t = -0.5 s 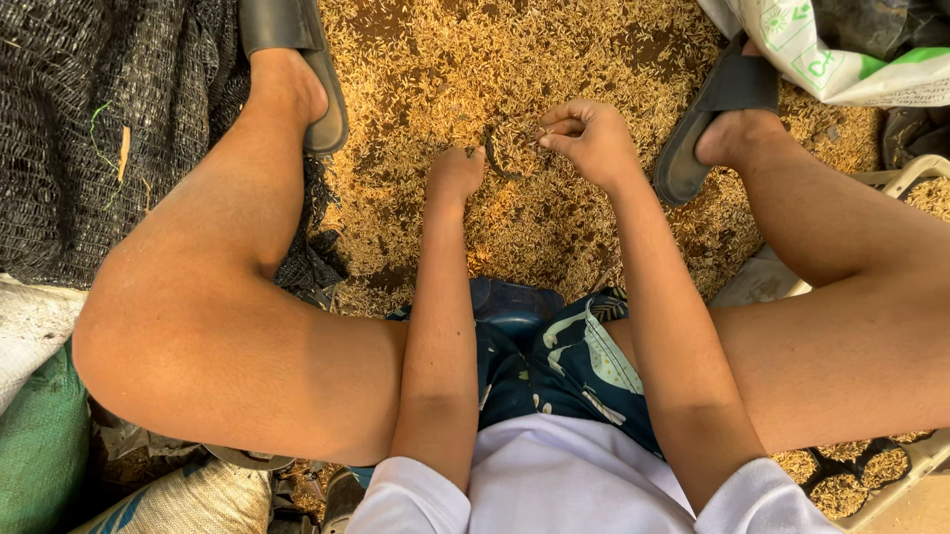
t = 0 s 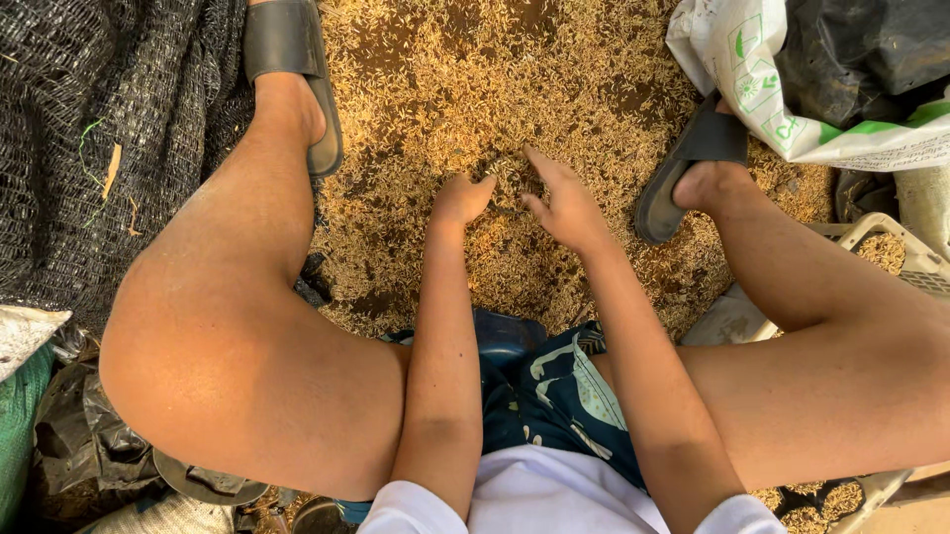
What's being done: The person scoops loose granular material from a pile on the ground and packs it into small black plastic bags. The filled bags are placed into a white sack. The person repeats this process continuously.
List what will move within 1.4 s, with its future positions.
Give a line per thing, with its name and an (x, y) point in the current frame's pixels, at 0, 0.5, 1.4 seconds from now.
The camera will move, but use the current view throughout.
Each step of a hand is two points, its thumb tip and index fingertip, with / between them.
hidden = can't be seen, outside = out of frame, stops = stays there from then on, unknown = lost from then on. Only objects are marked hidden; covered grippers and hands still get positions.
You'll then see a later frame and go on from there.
left hand: (494, 177)/(466, 180) (489, 190)/(488, 202) (491, 208)/(491, 231)
right hand: (522, 201)/(527, 146) (523, 224)/(497, 177) (506, 200)/(500, 191)

